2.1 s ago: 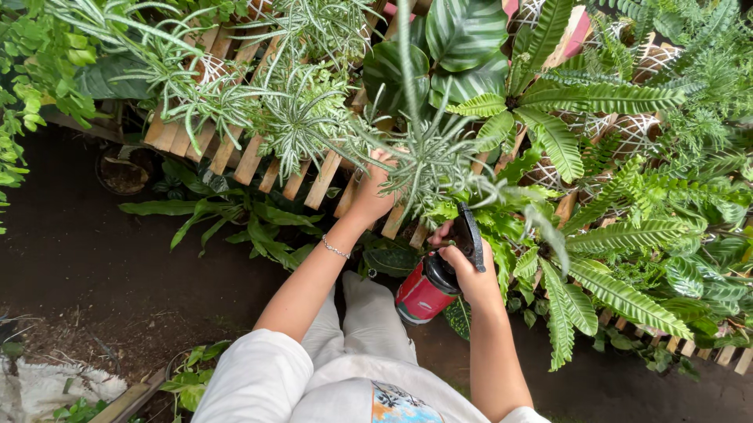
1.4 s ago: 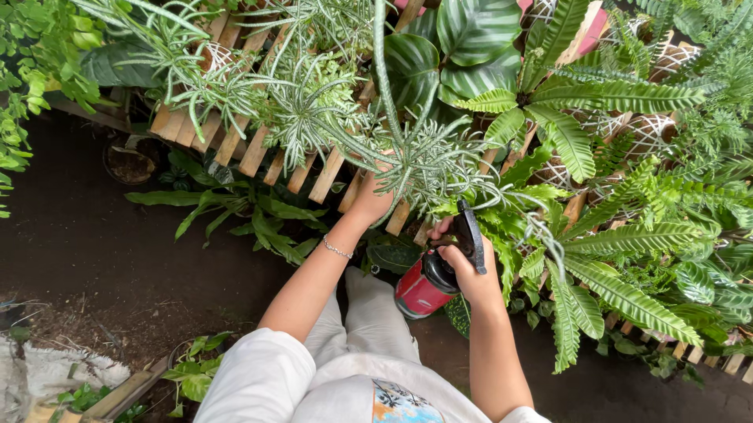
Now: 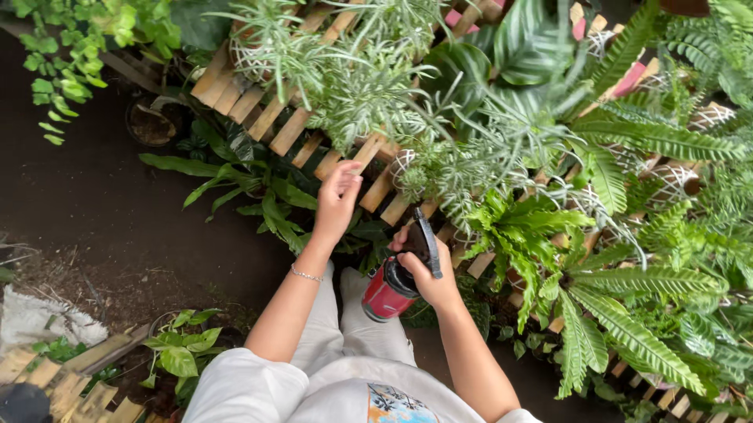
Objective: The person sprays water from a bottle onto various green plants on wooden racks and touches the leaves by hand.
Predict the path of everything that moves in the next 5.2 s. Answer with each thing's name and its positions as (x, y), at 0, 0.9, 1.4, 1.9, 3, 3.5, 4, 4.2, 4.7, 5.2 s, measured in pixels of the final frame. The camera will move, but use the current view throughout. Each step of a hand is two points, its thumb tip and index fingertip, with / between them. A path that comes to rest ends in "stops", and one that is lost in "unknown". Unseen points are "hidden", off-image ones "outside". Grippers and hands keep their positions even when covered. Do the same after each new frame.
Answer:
red and black spray bottle: (400, 275) (323, 217) (316, 213) (307, 206) (291, 192) stops
left hand: (360, 177)/(361, 165) (316, 133)/(320, 124) (317, 132)/(323, 130) (310, 175)/(319, 152) (297, 210)/(315, 157) (307, 196)/(307, 171) (306, 194)/(309, 165) (308, 195)/(308, 158) (308, 197)/(307, 165) (305, 196)/(303, 164)
right hand: (402, 258)/(401, 240) (331, 195)/(332, 181) (323, 188)/(327, 183) (318, 183)/(323, 175) (284, 175)/(321, 149) (271, 181)/(301, 153) (274, 180)/(303, 153) (280, 180)/(309, 154) stops

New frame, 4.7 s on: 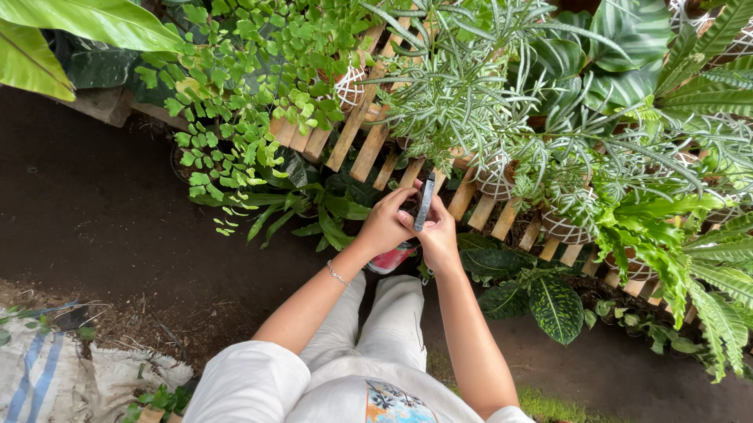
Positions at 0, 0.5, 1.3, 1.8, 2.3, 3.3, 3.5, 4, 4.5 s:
red and black spray bottle: (408, 226) (406, 226) (405, 225) (426, 223) (448, 227) (491, 235) (496, 231) stops
left hand: (423, 224)/(416, 192) (418, 224)/(411, 192) (422, 222)/(414, 196) (441, 218)/(439, 189) (470, 227)/(456, 195) (513, 225)/(491, 196) (515, 220)/(495, 195) (518, 216)/(487, 198) (511, 218)/(489, 199)
right hand: (399, 216)/(415, 183) (395, 216)/(413, 182) (391, 220)/(413, 182) (419, 213)/(451, 176) (441, 218)/(462, 181) (480, 227)/(495, 188) (486, 225)/(495, 187) (483, 223)/(486, 184) (478, 230)/(484, 182)

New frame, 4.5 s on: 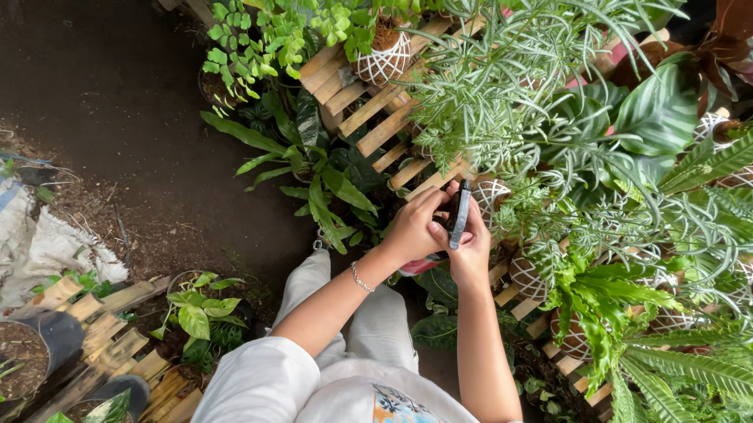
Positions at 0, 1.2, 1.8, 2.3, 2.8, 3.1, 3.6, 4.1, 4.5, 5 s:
red and black spray bottle: (441, 229) (424, 228) (416, 227) (406, 220) (407, 230) (415, 237) (407, 222) (385, 199) (381, 206) (389, 197)
left hand: (461, 227)/(450, 203) (435, 231)/(435, 199) (426, 234)/(432, 199) (416, 229)/(426, 195) (414, 251)/(432, 211) (422, 252)/(442, 215) (426, 233)/(432, 194) (407, 222)/(404, 167) (400, 220)/(405, 175) (412, 218)/(414, 161)
right hand: (426, 226)/(452, 186) (400, 227)/(439, 188) (396, 223)/(438, 194) (387, 212)/(433, 189) (384, 223)/(442, 204) (391, 231)/(453, 214) (391, 213)/(435, 193) (357, 196)/(411, 164) (360, 196)/(409, 168) (362, 190)/(419, 158)

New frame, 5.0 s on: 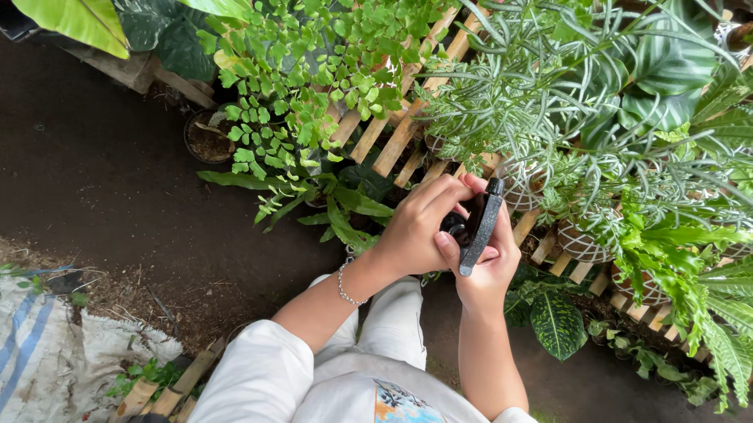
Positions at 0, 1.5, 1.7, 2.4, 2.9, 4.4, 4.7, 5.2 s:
red and black spray bottle: (461, 231) (428, 225) (432, 228) (460, 238) (451, 240) (478, 231) (464, 233) (455, 235)
left hand: (490, 245)/(476, 191) (453, 231)/(434, 192) (460, 237)/(442, 193) (478, 247)/(471, 201) (471, 249)/(465, 202) (456, 280)/(459, 196) (448, 278)/(449, 202) (442, 278)/(446, 202)
right hand: (435, 233)/(477, 184) (405, 226)/(434, 179) (411, 227)/(443, 182) (432, 242)/(472, 196) (427, 240)/(461, 198) (498, 202)/(503, 178) (479, 209)/(487, 183) (467, 217)/(477, 189)

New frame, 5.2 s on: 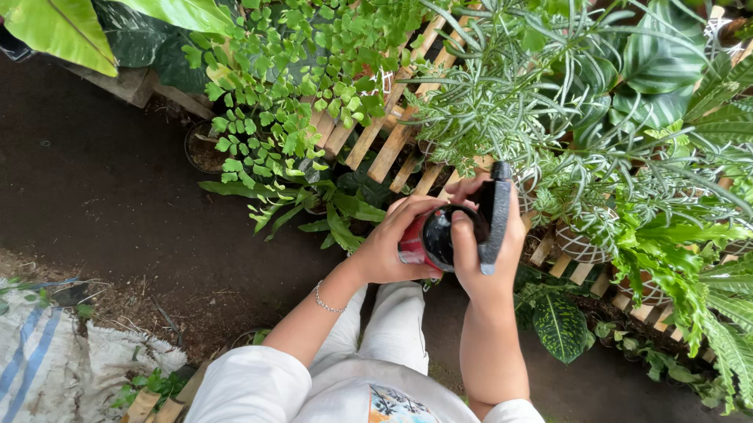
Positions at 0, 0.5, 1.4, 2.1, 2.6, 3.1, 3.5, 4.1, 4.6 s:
red and black spray bottle: (451, 235) (444, 244) (448, 240) (449, 225) (430, 215) (420, 220) (424, 223) (433, 233) (435, 237)
left hand: (440, 279)/(441, 203) (439, 284)/(437, 218) (445, 282)/(440, 214) (448, 275)/(438, 190) (436, 263)/(420, 185) (429, 261)/(414, 192) (433, 266)/(417, 195) (439, 272)/(427, 210) (443, 274)/(428, 216)
right hand: (460, 217)/(470, 189) (457, 227)/(460, 205) (460, 224)/(463, 203) (459, 203)/(469, 176) (436, 193)/(444, 164) (428, 195)/(432, 174) (439, 202)/(438, 177) (448, 212)/(447, 195) (452, 218)/(448, 197)

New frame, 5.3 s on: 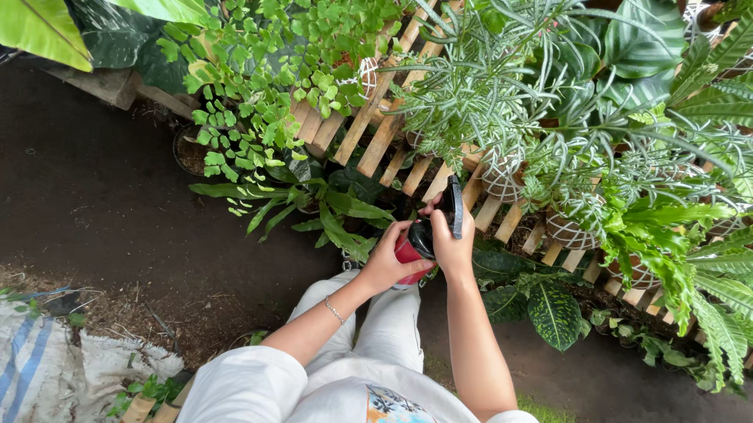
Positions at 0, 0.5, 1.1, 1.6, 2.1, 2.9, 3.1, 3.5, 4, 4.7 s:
red and black spray bottle: (426, 236) (425, 237) (425, 238) (426, 238) (428, 237) (456, 234) (461, 234) (458, 233) (428, 230) (426, 226)
left hand: (431, 267)/(415, 225) (431, 267)/(413, 224) (429, 269)/(414, 225) (430, 268)/(416, 224) (433, 268)/(418, 223) (458, 265)/(442, 217) (463, 264)/(447, 215) (461, 262)/(445, 216) (434, 261)/(421, 214) (432, 257)/(419, 211)
right hand: (435, 211)/(434, 201) (438, 214)/(433, 203) (436, 214)/(435, 202) (437, 211)/(440, 205) (440, 211)/(441, 199) (470, 209)/(471, 199) (479, 213)/(480, 198) (476, 209)/(475, 196) (437, 205)/(440, 195) (438, 201)/(439, 191)

